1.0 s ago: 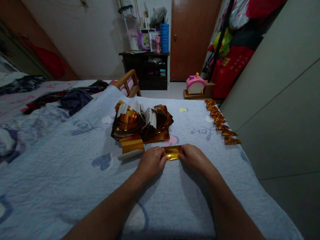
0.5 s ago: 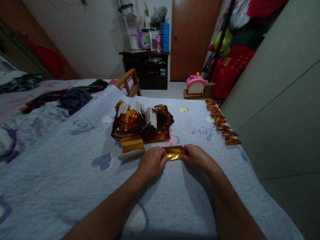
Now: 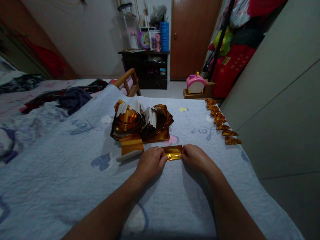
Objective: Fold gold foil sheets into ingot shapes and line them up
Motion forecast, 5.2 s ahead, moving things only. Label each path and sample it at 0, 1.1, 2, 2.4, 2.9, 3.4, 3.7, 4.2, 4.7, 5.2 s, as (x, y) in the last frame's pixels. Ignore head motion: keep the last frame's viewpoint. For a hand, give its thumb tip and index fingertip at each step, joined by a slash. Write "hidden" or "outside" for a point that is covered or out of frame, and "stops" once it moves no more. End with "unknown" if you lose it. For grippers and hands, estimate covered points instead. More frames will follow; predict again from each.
left hand: (165, 156)/(163, 160) (163, 156)/(163, 159) (163, 157)/(164, 159) (170, 162)/(174, 161) (171, 162)/(172, 163) (171, 160)/(173, 160) (170, 159)/(173, 159) (170, 159)/(172, 159) (171, 164)/(172, 163) (171, 169)/(174, 168)
right hand: (183, 153)/(182, 156) (183, 153)/(182, 157) (184, 153)/(181, 155) (181, 154)/(179, 155) (180, 154)/(178, 155) (176, 153)/(174, 157) stops

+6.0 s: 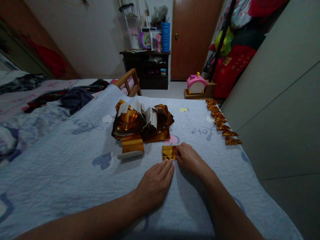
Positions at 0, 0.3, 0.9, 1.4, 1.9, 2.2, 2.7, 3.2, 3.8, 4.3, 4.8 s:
left hand: (166, 178)/(175, 167) (168, 176)/(176, 167) (168, 157)/(167, 160) (168, 156)/(166, 157) (167, 156)/(165, 156) (165, 157)/(164, 159) (165, 156)/(163, 156) (167, 163)/(168, 165) (165, 163)/(167, 165) (167, 159)/(167, 162) (166, 156)/(165, 142)
right hand: (178, 153)/(176, 156) (177, 155)/(175, 156) (176, 155)/(175, 156) (176, 154)/(176, 156) (173, 155)/(174, 155) (173, 155)/(175, 154) (172, 156)/(174, 154) (173, 156)/(176, 148) (183, 157)/(180, 137) (181, 152)/(179, 143) (182, 155)/(179, 154)

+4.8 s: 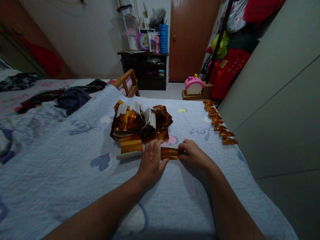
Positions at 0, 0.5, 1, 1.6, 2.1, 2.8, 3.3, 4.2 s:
gold foil sheet with white backing: (170, 153) (170, 152) (170, 151) (170, 153) (171, 149) (168, 144) (166, 145) (169, 155)
left hand: (165, 156)/(164, 142) (169, 157)/(168, 146) (171, 153)/(172, 148) (169, 151)/(171, 145) (166, 148)/(162, 143) (172, 153)/(174, 148) (164, 144)/(166, 143) (162, 152)/(161, 141)
right hand: (180, 155)/(177, 154) (181, 153)/(177, 150) (175, 151)/(178, 150) (173, 151)/(171, 147) (176, 145)/(180, 147) (170, 153)/(173, 150) (176, 143)/(179, 146) (177, 153)/(178, 153)

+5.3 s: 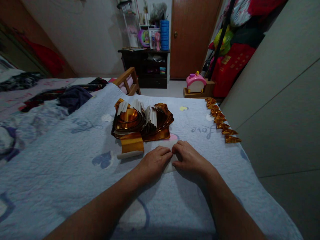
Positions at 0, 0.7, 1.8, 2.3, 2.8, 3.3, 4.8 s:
gold foil sheet with white backing: (170, 159) (172, 157) (170, 151) (170, 152) (169, 152) (169, 151) (169, 141)
left hand: (168, 160)/(174, 157) (161, 168)/(170, 166) (165, 151)/(168, 149) (164, 154)/(166, 146) (164, 153)/(158, 154) (164, 153)/(161, 153) (164, 144)/(162, 143)
right hand: (175, 161)/(172, 156) (175, 165)/(173, 156) (177, 150)/(177, 156) (176, 153)/(175, 153) (176, 153)/(176, 153) (176, 153)/(176, 153) (175, 142)/(175, 142)

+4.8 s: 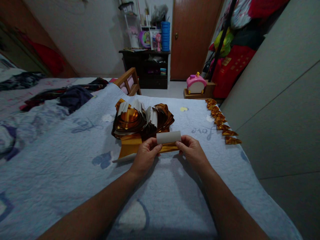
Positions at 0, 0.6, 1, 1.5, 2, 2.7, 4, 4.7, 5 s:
right hand: (175, 143)/(175, 142) (174, 144)/(174, 144) (175, 145)/(172, 143) (174, 142)/(174, 146) (175, 143)/(175, 148) (175, 145)/(176, 150) (173, 146)/(173, 152) (177, 140)/(176, 146) (177, 138)/(177, 145)

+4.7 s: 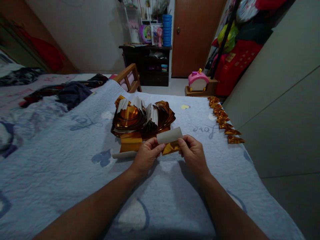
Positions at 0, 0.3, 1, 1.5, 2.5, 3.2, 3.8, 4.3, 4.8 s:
gold foil sheet with white backing: (170, 141) (170, 141) (170, 142) (169, 142) (170, 145) (171, 150) stops
left hand: (167, 144)/(165, 144) (168, 146)/(165, 143) (168, 147)/(165, 143) (166, 147)/(164, 146) (165, 145)/(166, 146) (165, 151)/(162, 154) (168, 154)/(171, 157) (169, 157)/(171, 157) (168, 158)/(169, 157)
right hand: (178, 138)/(177, 145) (178, 137)/(178, 144) (177, 137)/(177, 143) (176, 137)/(177, 143) (178, 142)/(178, 150) (178, 147)/(180, 152) (179, 148)/(176, 151) (173, 152)/(176, 151) (173, 155)/(178, 149)

